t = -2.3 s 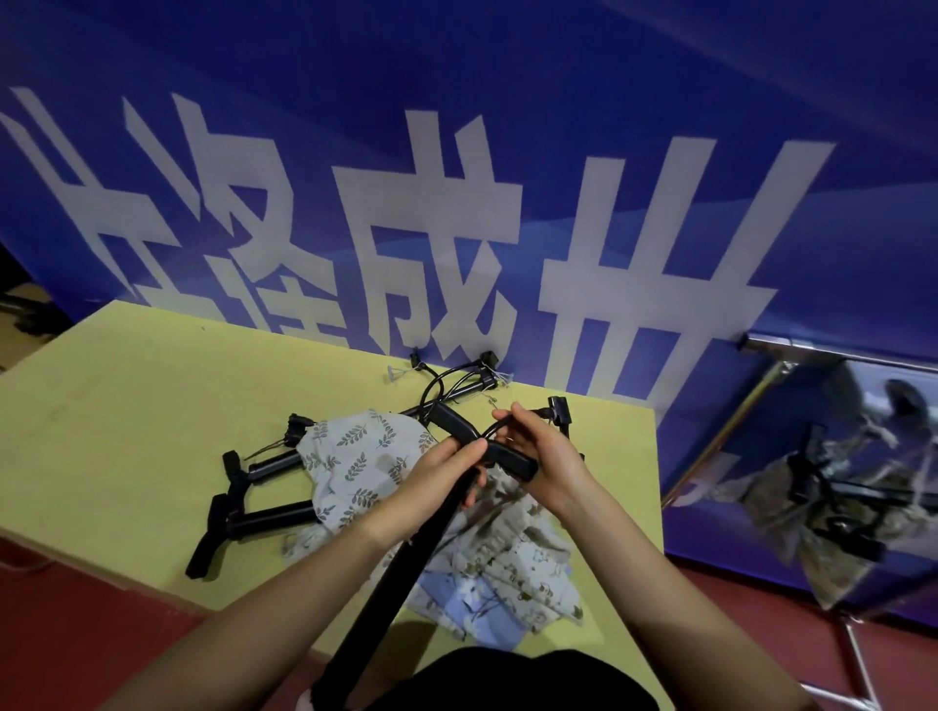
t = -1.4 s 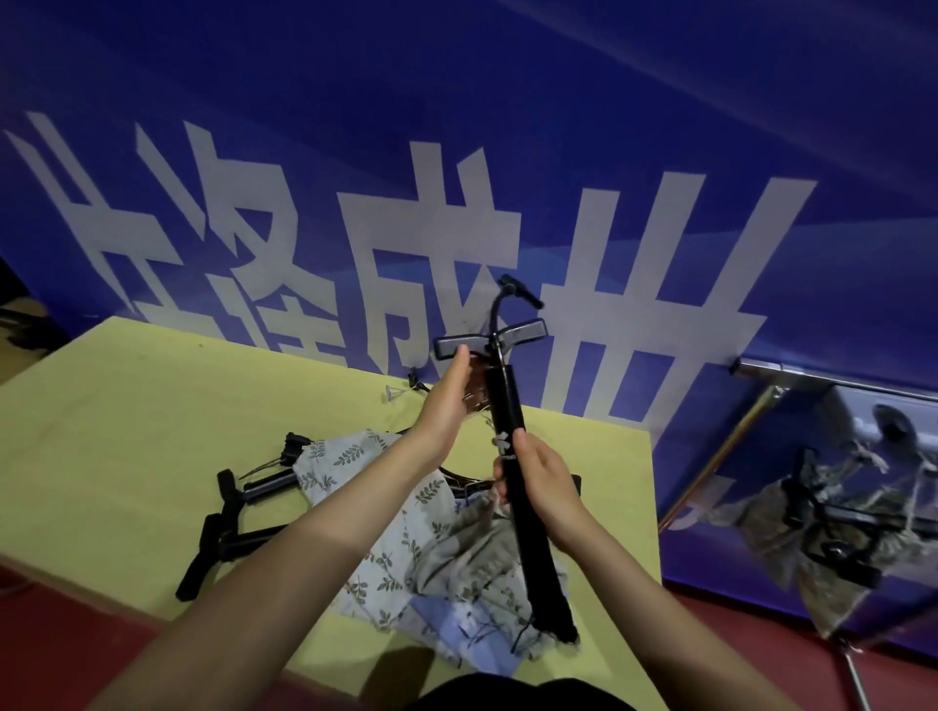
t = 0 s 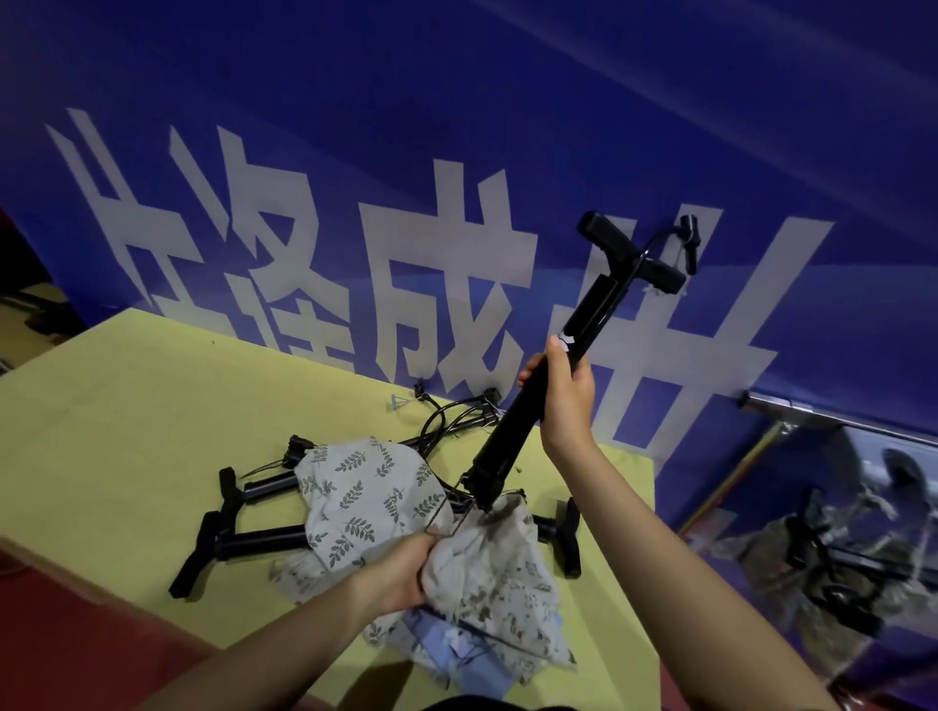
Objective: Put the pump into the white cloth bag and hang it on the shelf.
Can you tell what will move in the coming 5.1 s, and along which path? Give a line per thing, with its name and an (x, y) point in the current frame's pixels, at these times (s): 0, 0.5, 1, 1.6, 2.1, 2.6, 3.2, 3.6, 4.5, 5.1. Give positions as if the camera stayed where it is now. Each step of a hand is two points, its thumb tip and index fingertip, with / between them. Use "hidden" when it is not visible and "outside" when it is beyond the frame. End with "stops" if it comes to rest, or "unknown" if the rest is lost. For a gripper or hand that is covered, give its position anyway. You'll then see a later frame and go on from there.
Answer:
black hand pump with short protruding hose: (550, 374) (525, 447) (539, 432) (529, 432) (487, 456) (452, 466) (443, 471) (433, 469) (435, 469) (441, 480)
white drawstring bag with small animal print: (495, 579) (506, 601) (479, 591) (455, 572) (453, 547) (440, 580) (439, 580) (438, 580) (404, 578) (411, 604)
left hand: (448, 534)/(474, 555) (492, 507)/(498, 519) (459, 506)/(464, 524) (444, 462)/(459, 462) (422, 406)/(447, 413) (405, 410)/(445, 404) (429, 438)/(441, 422) (409, 440)/(427, 422) (420, 454)/(448, 422) (416, 463)/(438, 451)
right hand: (551, 337)/(545, 345) (513, 413)/(513, 421) (542, 395)/(521, 421) (500, 440)/(492, 430) (469, 459)/(460, 461) (462, 456)/(440, 454) (470, 537)/(466, 547) (471, 520)/(456, 528) (491, 446)/(498, 475) (475, 424)/(451, 442)

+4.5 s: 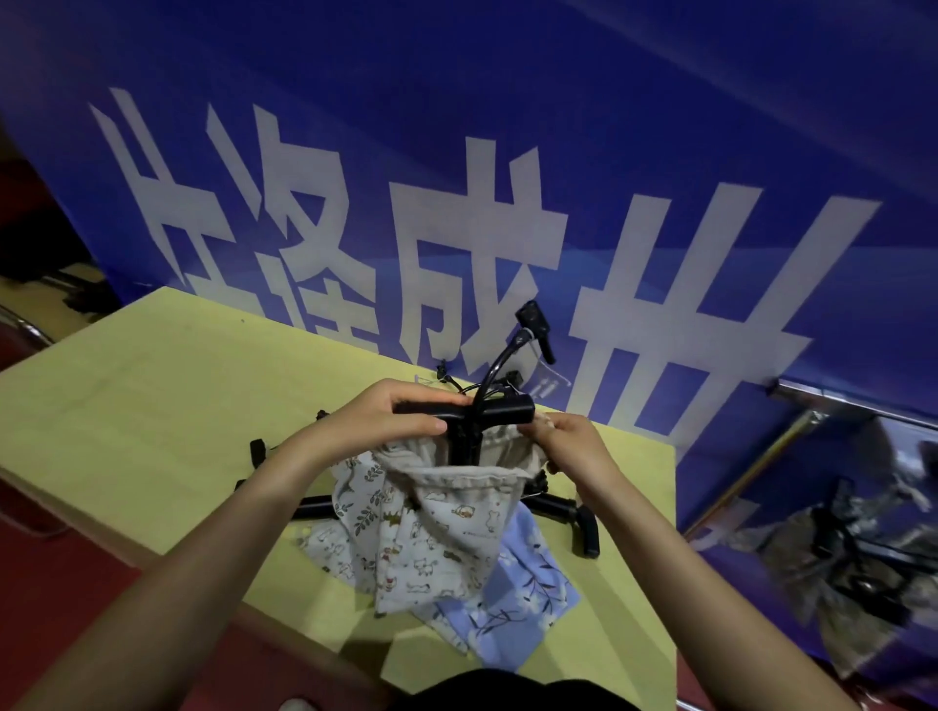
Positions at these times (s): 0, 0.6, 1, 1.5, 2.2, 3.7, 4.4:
black hand pump with short protruding hose: (466, 437) (470, 450) (497, 444) (502, 444) (494, 445) (491, 435) (458, 442)
white drawstring bag with small animal print: (444, 528) (455, 550) (465, 540) (476, 536) (467, 541) (476, 510) (469, 522)
left hand: (452, 423)/(480, 392) (446, 433)/(467, 423) (416, 435)/(435, 384) (433, 458)/(439, 472) (437, 434)/(436, 451) (446, 391)/(455, 407) (425, 394)/(399, 424)
right hand: (518, 420)/(525, 449) (505, 396)/(481, 414) (524, 413)/(515, 416) (532, 415)/(523, 418) (523, 417)/(515, 419) (521, 418)/(509, 421) (514, 468)/(542, 490)

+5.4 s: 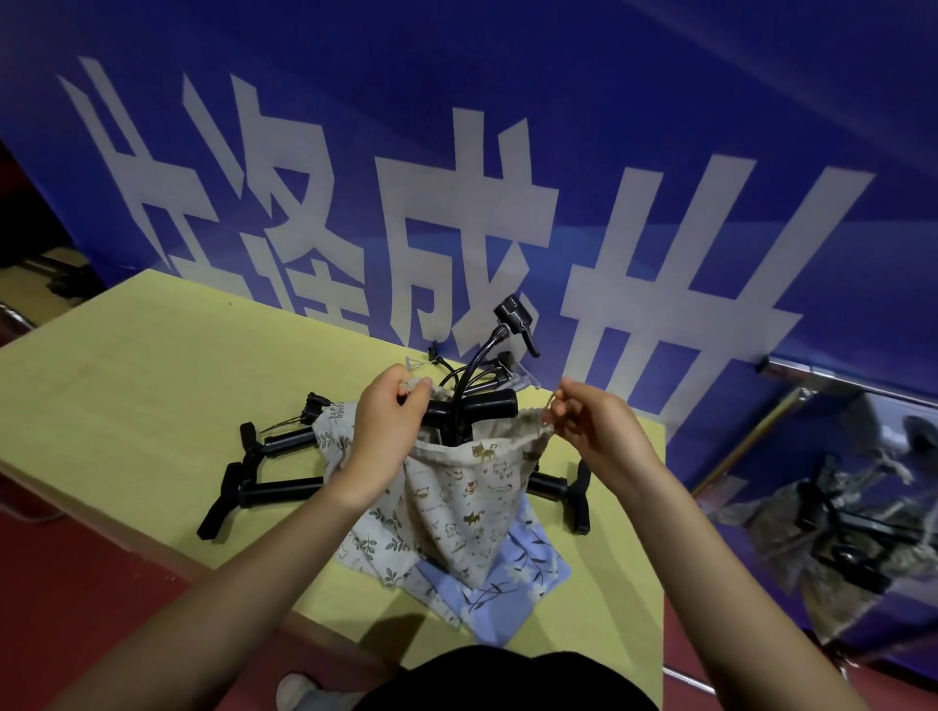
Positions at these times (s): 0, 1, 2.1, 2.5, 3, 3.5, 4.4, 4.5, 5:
black hand pump with short protruding hose: (457, 421) (472, 401) (467, 383) (443, 375) (473, 381) (589, 394) outside outside outside
white drawstring bag with small animal print: (472, 495) (459, 478) (447, 470) (417, 455) (435, 455) (538, 483) outside outside outside
left hand: (427, 378)/(405, 399) (397, 346)/(395, 357) (419, 338)/(438, 303) (437, 350)/(453, 332) (464, 337)/(489, 325) (578, 390)/(586, 382) outside outside outside
right hand: (558, 381)/(553, 401) (483, 392)/(492, 375) (504, 376)/(496, 350) (486, 356)/(467, 344) (468, 353)/(452, 354) (628, 368)/(636, 389) outside outside outside

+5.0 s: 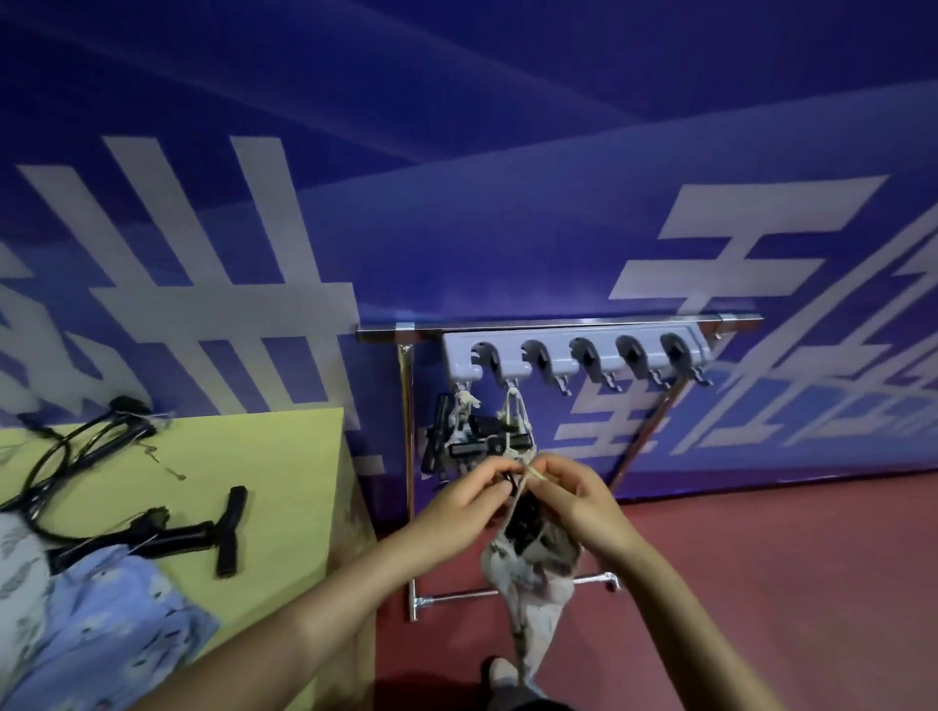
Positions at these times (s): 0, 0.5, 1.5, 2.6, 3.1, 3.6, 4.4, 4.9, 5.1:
black hand pump with short protruding hose: (525, 520) (574, 452) (567, 417) (567, 416) (560, 420) (560, 420) hidden hidden hidden
white drawstring bag with small animal print: (532, 586) (575, 509) (565, 457) (562, 453) (561, 467) stops
white cloth bag with green leaf print: (18, 586) (18, 586) (18, 586) (18, 586) (18, 586) (18, 586) outside (83, 431) (116, 508)
left hand: (508, 482)/(529, 468) (549, 430)/(562, 408) (549, 419)/(548, 407) (541, 424)/(542, 417) (496, 422)/(499, 420) (131, 552)/(161, 561) outside outside outside
right hand: (525, 476)/(531, 490) (568, 416)/(578, 426) (558, 383)/(561, 389) (575, 395)/(559, 387) (582, 391)/(575, 384) (258, 510)/(248, 531) (93, 611)/(92, 625) (72, 397)/(28, 447) (77, 381)/(19, 420)

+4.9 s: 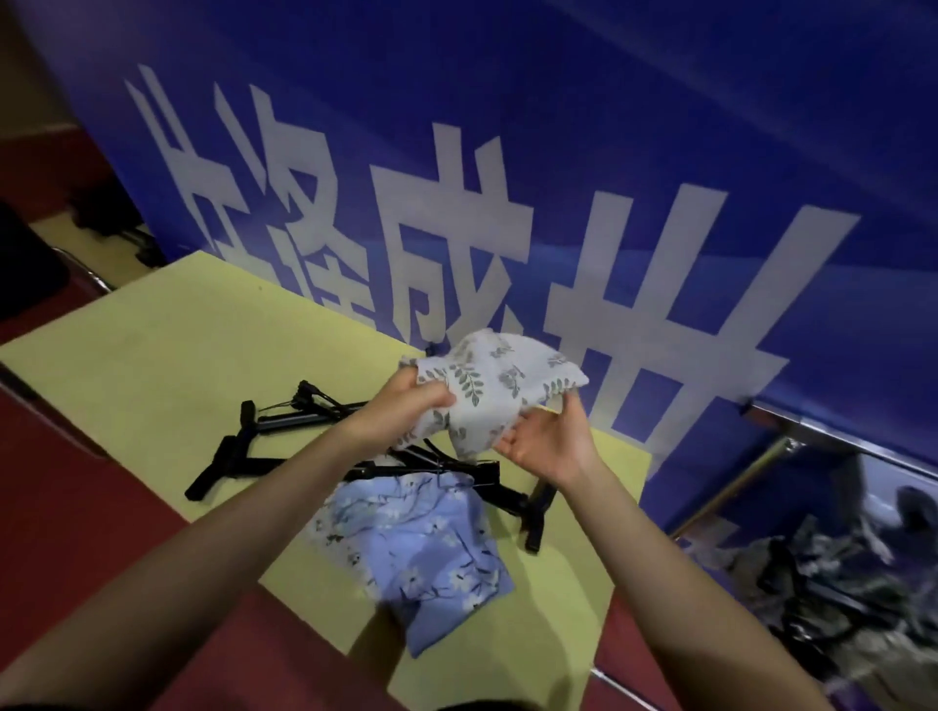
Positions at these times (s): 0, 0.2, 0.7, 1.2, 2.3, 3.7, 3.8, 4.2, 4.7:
white cloth bag with green leaf print: (495, 384) (496, 453) (460, 442) (351, 441) (355, 444) (407, 435) (407, 434) (406, 427) (376, 436)
small metal inflation needle: (507, 438) (507, 438) (507, 438) (507, 438) (507, 438) (504, 433) (506, 439) (516, 424) (386, 432)
left hand: (463, 394)/(456, 381) (470, 493)/(475, 474) (432, 394)/(448, 395) (340, 346)/(343, 362) (328, 383)/(351, 394) (392, 378)/(401, 387) (392, 381)/(402, 386) (390, 371)/(407, 377) (349, 379)/(370, 394)
right hand: (549, 371)/(497, 390) (564, 363)/(522, 375) (459, 423)/(441, 431) (342, 383)/(334, 389) (353, 390)/(348, 386) (498, 434)/(515, 435) (507, 442)/(519, 443) (517, 428)/(518, 436) (386, 440)/(384, 448)

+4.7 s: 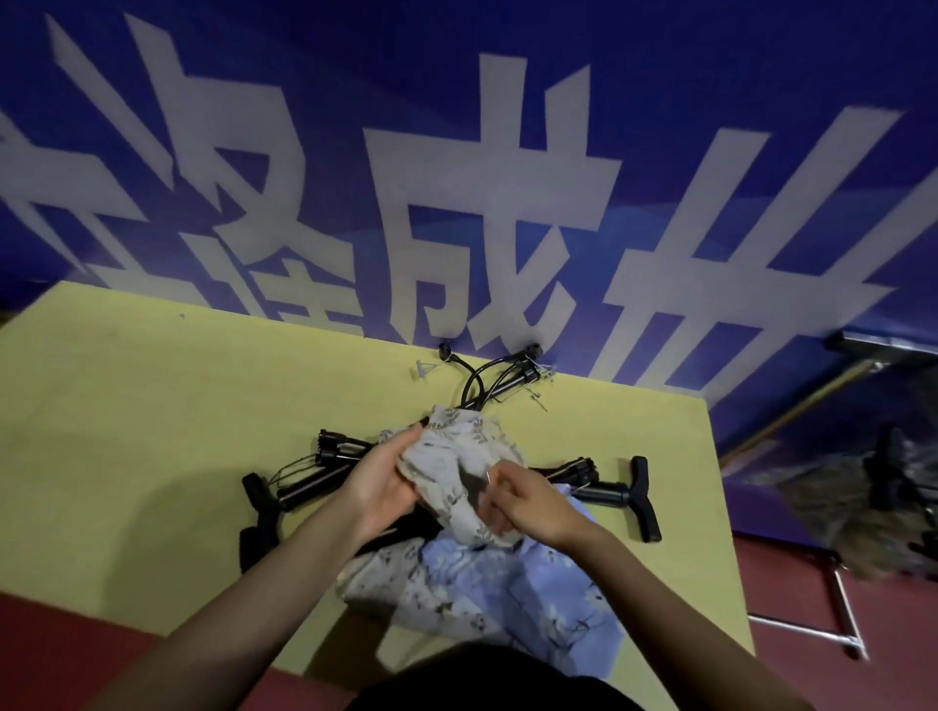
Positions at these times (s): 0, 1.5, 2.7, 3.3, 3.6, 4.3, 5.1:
white cloth bag with green leaf print: (457, 476) (391, 549) (297, 456) stops
black hand pump with long looped hose: (399, 531) (399, 531) (399, 531) (425, 526) (432, 513) (450, 495) (447, 501)
left hand: (426, 426)/(455, 435) (315, 507)/(352, 509) (396, 458)/(388, 431) (382, 565)/(382, 549) (390, 557)/(393, 547) (430, 513)/(425, 513) (438, 494)/(420, 512)
right hand: (488, 482)/(495, 495) (463, 533)/(478, 536) (575, 458)/(596, 453) (563, 461)/(577, 470) (599, 453)/(588, 439) (635, 417)/(619, 424) (567, 435)/(548, 440)

